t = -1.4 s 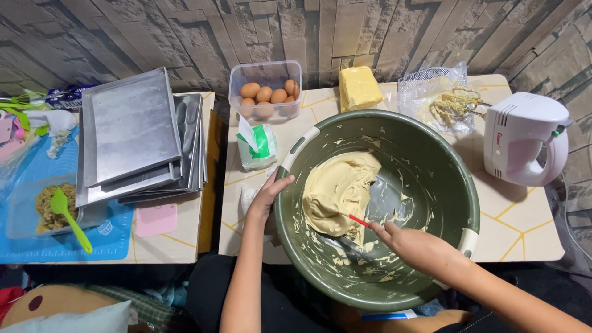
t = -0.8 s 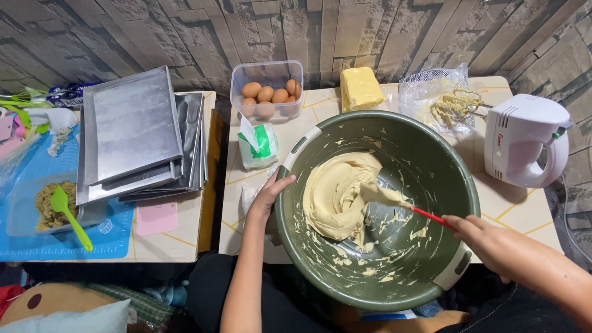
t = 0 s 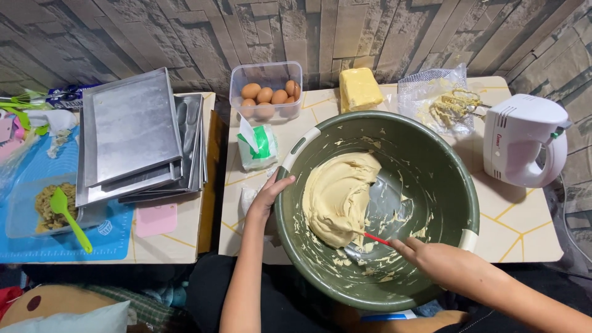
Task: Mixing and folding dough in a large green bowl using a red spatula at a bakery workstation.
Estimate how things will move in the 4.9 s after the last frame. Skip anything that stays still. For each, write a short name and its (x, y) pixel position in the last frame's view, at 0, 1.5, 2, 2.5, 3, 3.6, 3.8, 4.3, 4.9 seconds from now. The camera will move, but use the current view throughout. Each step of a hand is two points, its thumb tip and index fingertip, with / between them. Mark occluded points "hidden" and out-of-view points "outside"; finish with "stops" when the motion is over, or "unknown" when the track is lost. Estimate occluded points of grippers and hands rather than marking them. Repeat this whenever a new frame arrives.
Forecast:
red spatula: (370, 237) (355, 189) (403, 215) (407, 181) (368, 175) (391, 224) (418, 202) (372, 174) (370, 227)
right hand: (442, 254)/(393, 239) (387, 208)/(381, 204) (472, 249)/(430, 220) (429, 197)/(420, 184) (388, 190)/(384, 183) (471, 258)/(420, 229) (463, 225)/(448, 216) (407, 199)/(388, 178) (435, 256)/(389, 234)

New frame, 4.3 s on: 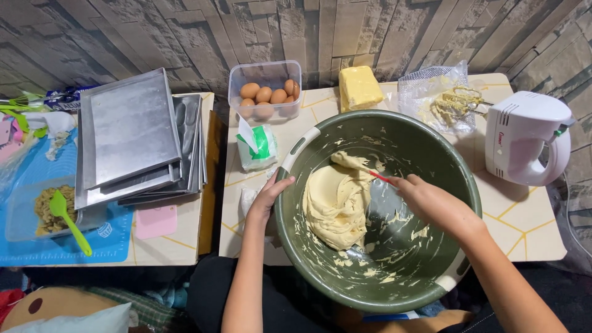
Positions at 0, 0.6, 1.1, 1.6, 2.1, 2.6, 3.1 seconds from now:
red spatula: (373, 174) (371, 227) (423, 212) (398, 183) (374, 176) (351, 207) (389, 231)
right hand: (409, 199)/(389, 178) (437, 257)/(390, 235) (471, 228)/(450, 221) (421, 202)/(420, 196) (394, 193)/(392, 183) (392, 229)/(370, 212) (454, 261)/(419, 234)

